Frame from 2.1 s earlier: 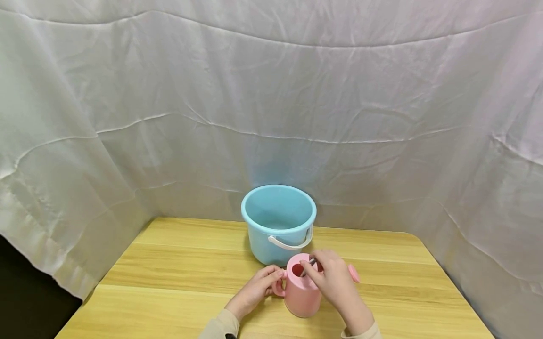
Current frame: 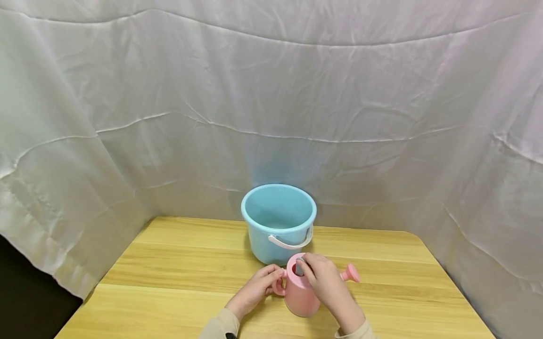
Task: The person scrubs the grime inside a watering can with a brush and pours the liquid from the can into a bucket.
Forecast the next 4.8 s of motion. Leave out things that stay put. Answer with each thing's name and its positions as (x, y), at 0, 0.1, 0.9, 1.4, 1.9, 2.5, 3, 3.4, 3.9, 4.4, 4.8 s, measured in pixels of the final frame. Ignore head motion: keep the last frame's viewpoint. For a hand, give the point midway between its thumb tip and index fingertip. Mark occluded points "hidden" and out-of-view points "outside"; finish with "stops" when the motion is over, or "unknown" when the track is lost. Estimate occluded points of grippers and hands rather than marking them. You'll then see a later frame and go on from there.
right hand: (301, 266) (300, 265) (307, 258) (301, 263) (299, 261) (306, 253) (306, 252) (301, 258) (295, 267) (297, 263) (300, 260)

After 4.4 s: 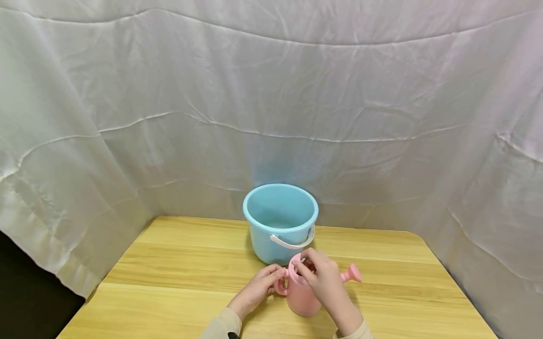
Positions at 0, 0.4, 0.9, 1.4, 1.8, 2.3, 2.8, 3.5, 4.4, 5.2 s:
right hand: (299, 263) (302, 260) (298, 263) (299, 267) (305, 264) (307, 259) (308, 257) (307, 260) (311, 262) (315, 258)

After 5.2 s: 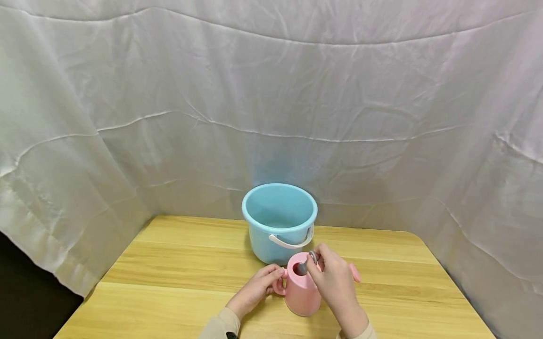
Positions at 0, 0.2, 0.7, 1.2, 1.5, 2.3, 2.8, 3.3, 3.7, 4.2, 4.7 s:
right hand: (314, 258) (313, 258) (311, 261) (306, 264) (309, 269) (307, 266) (309, 263) (303, 268) (301, 269) (299, 269) (303, 261)

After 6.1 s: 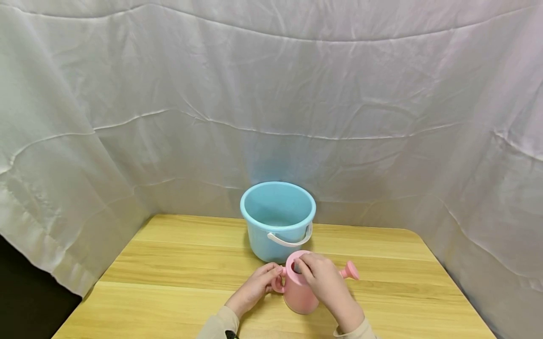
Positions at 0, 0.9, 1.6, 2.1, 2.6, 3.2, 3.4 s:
right hand: (298, 265) (305, 253) (300, 257) (296, 261) (295, 263) (300, 252) (300, 253)

